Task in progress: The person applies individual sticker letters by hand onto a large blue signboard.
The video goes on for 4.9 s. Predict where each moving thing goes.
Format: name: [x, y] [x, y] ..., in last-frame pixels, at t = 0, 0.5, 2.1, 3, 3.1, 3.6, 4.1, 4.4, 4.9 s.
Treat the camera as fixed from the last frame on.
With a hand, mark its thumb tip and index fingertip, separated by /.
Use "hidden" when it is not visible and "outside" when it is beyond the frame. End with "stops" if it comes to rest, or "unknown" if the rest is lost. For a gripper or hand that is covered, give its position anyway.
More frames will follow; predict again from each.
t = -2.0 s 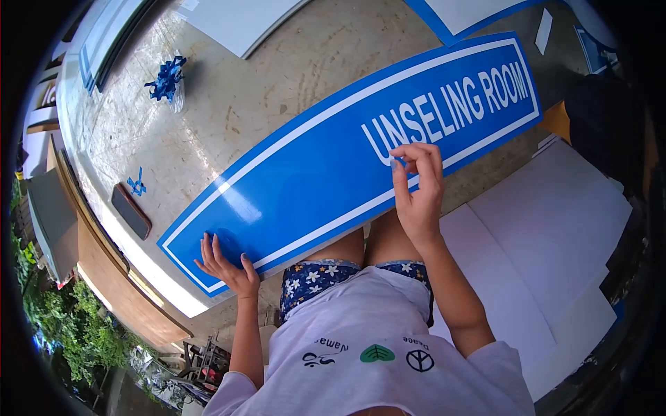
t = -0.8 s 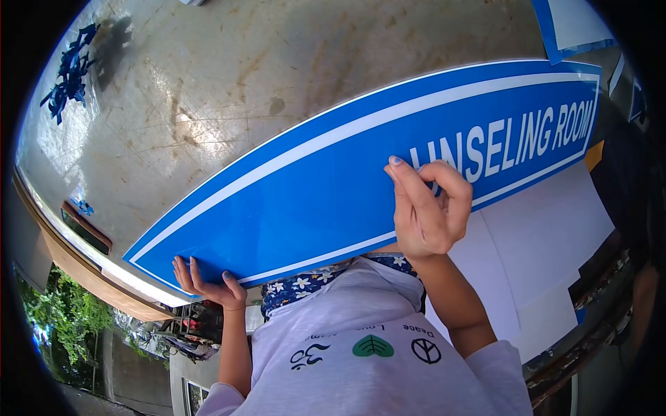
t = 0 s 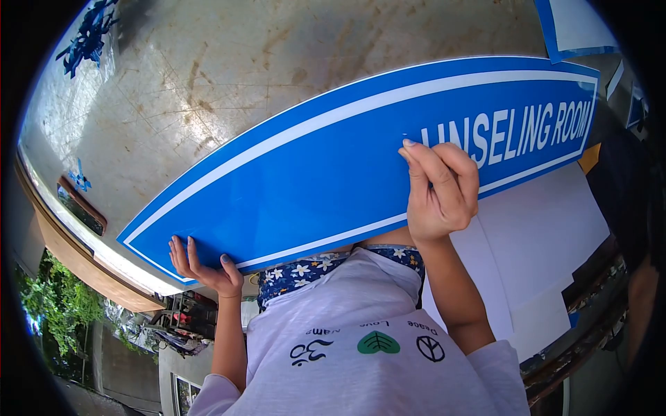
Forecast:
blue vinyl letter O cutout: hidden hidden [412, 146] [409, 176] [410, 184] [414, 208] [422, 227] [449, 284] [379, 374]
right hand: [396, 153]/[411, 141] [396, 143]/[411, 130] [419, 143]/[429, 138] [421, 175]/[420, 177] [422, 186]/[421, 189] [423, 228]/[424, 224] [435, 245]/[435, 239] [474, 293]/[470, 278] [393, 374]/[398, 371]

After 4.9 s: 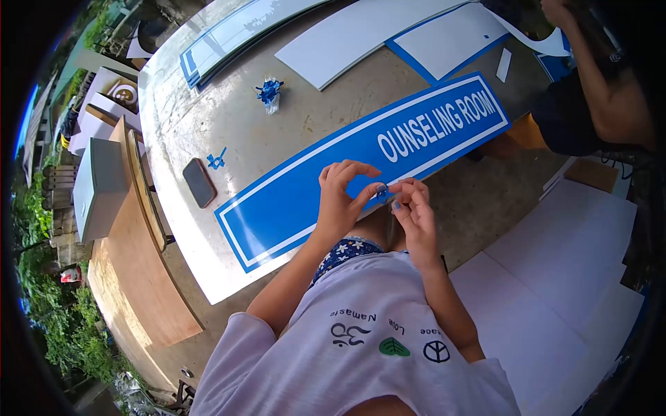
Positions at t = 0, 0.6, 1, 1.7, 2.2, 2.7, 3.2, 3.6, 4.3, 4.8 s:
blue vinyl letter O cutout: [382, 193] [273, 110] hidden hidden hidden hidden hidden hidden hidden hidden
left hand: [377, 185]/[372, 177] [271, 107]/[268, 110] [263, 91]/[257, 94] [279, 102]/[242, 87] [254, 121]/[224, 107] [205, 208]/[201, 207] [187, 217]/[177, 222] [190, 215]/[177, 220] [190, 210]/[178, 213] [207, 177]/[191, 192]
right hand: [395, 203]/[392, 186] [430, 222]/[442, 198] [461, 244]/[471, 230] [473, 245]/[477, 233] [460, 246]/[461, 235] [446, 261]/[446, 253] [413, 196]/[412, 184] [380, 148]/[380, 140] [376, 147]/[375, 140] [372, 146]/[373, 138]

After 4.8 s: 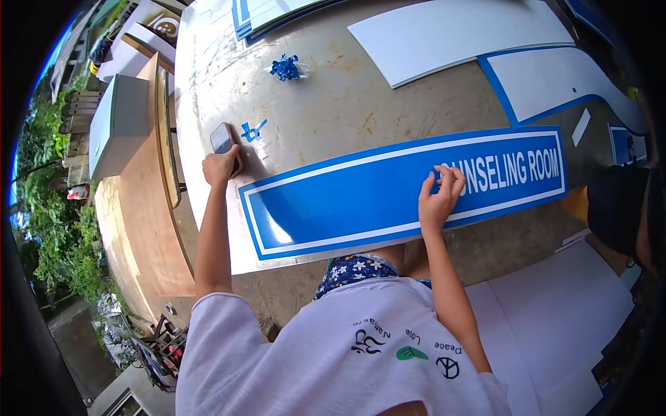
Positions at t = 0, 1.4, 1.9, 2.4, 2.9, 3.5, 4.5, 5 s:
smartphone in pink case: [226, 148] [342, 107] stops
left hand: [237, 146]/[217, 157] [214, 117]/[196, 123] [204, 143]/[193, 147] [205, 144]/[194, 149] [204, 147]/[206, 155] [204, 144]/[196, 150] [204, 143]/[193, 148] [201, 144]/[189, 148]
right hand: [433, 175]/[437, 167] [445, 179]/[457, 169] [433, 174]/[438, 167] [430, 175]/[432, 166] stops

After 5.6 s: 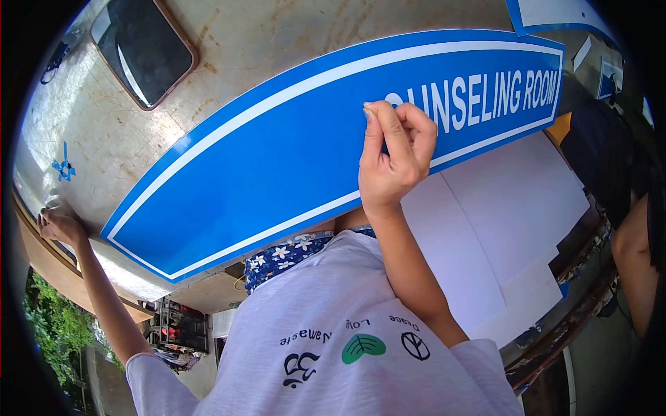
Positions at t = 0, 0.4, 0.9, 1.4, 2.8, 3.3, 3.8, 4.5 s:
blue vinyl letter C cutout: hidden hidden hidden hidden [369, 110] [371, 150] [393, 173] [413, 153]
left hand: [45, 207]/[45, 212] [43, 207]/[44, 211] [45, 201]/[43, 208] [45, 197]/[42, 205] [46, 194]/[43, 202] [46, 195]/[42, 204] [46, 196]/[42, 203] [333, 166]/[340, 150]
right hand: [367, 110]/[370, 100] [369, 112]/[373, 101] [370, 106]/[375, 100] [372, 97]/[370, 92] [373, 104]/[377, 105] [387, 152]/[383, 155] [421, 191]/[415, 189] [424, 135]/[428, 136]

